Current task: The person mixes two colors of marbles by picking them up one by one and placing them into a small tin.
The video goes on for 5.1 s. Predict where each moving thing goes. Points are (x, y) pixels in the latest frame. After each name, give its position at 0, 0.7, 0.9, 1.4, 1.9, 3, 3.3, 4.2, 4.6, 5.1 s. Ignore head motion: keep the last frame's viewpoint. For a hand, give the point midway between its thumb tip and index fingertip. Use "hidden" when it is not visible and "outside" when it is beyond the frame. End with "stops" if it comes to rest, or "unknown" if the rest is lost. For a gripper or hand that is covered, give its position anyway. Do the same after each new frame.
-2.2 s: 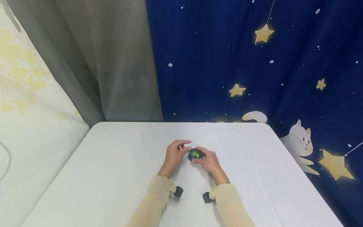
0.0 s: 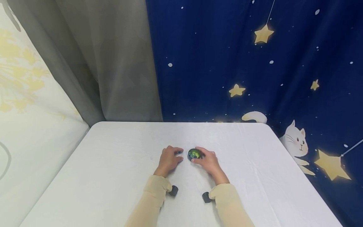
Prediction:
dark blue marble: (180, 152) (180, 152) (180, 152) (180, 152) (180, 152) (180, 149) (184, 149) (186, 144) (188, 144) (189, 145)
left hand: (180, 155) (178, 155) (178, 154) (178, 154) (178, 155) (178, 150) (181, 149) (182, 144) (184, 144) (186, 145)

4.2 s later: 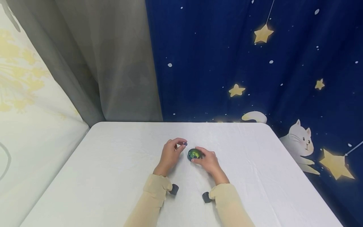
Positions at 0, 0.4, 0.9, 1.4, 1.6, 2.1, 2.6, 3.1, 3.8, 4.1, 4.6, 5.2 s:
left hand: (182, 144) (184, 144) (186, 145) (184, 145) (182, 145) (179, 149) (178, 152) (179, 153) (179, 153) (179, 153) (177, 149) (175, 146)

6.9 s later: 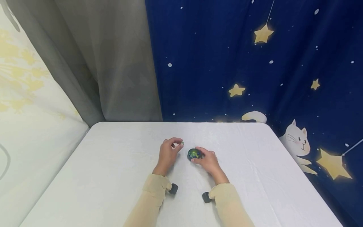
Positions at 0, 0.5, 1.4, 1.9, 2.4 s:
left hand: (179, 143) (181, 142) (186, 143) (185, 144) (183, 145)

